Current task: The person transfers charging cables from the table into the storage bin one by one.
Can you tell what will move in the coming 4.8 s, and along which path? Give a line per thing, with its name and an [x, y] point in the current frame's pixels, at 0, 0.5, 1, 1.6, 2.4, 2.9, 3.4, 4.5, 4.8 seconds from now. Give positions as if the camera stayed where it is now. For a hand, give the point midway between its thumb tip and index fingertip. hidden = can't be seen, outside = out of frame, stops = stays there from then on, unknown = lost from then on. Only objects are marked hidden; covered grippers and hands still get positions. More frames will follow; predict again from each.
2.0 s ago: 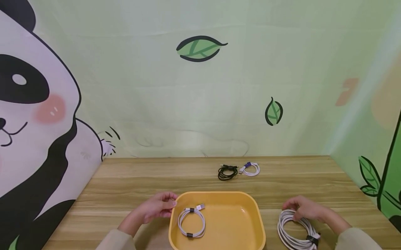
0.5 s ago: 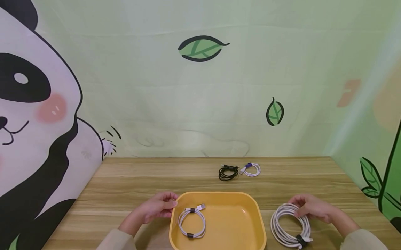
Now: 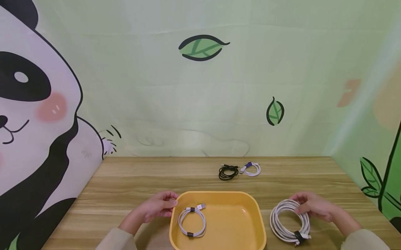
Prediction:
large coiled white cable with black strap: [289, 222] [289, 216] [285, 210] [283, 205] [274, 201] [269, 198] [261, 198] [247, 201] [244, 202]
right hand: [282, 201] [283, 196] [281, 191] [280, 186] unknown

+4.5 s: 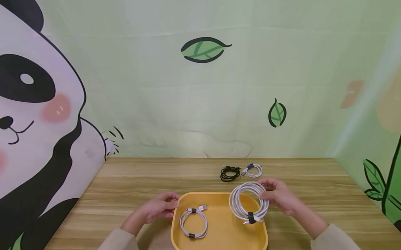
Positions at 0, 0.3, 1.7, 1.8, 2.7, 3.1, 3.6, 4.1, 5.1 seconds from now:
large coiled white cable with black strap: [249, 202] [246, 204] [234, 209] [234, 210] [229, 214] [227, 214] [226, 215] [224, 217] [223, 218]
right hand: [250, 186] [247, 187] [236, 190] [236, 190] [231, 194] [229, 195] [228, 196] stops

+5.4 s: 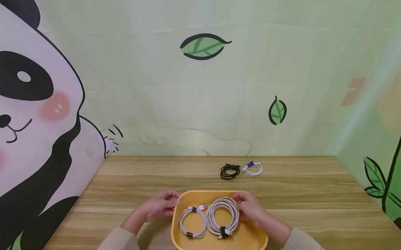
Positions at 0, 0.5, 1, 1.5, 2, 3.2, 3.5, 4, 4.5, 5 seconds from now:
right hand: [228, 197] [226, 198] [226, 198] [229, 193] [232, 187] [240, 173] [243, 168] [246, 166] [250, 166] [253, 166]

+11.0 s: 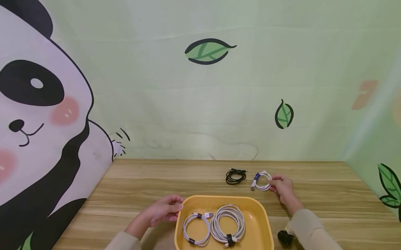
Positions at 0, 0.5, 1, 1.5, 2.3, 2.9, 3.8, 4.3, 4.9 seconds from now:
small coiled white cable with blue strap: [263, 181] [263, 181] [264, 179] [264, 178] [259, 179] [258, 184] [255, 197] [254, 203] [254, 209]
right hand: [261, 175] [262, 175] [263, 172] [262, 170] [256, 170] [255, 174] [251, 185] [251, 188] [249, 193]

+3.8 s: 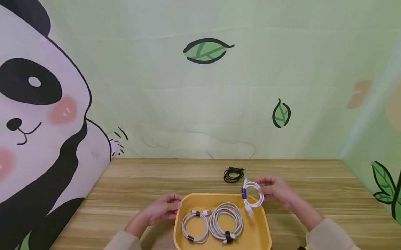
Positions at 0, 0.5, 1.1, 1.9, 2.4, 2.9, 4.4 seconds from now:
small coiled white cable with blue strap: [253, 194] [252, 200] [252, 206] [252, 211] [252, 212] stops
right hand: [249, 183] [249, 186] [247, 191] [246, 195] stops

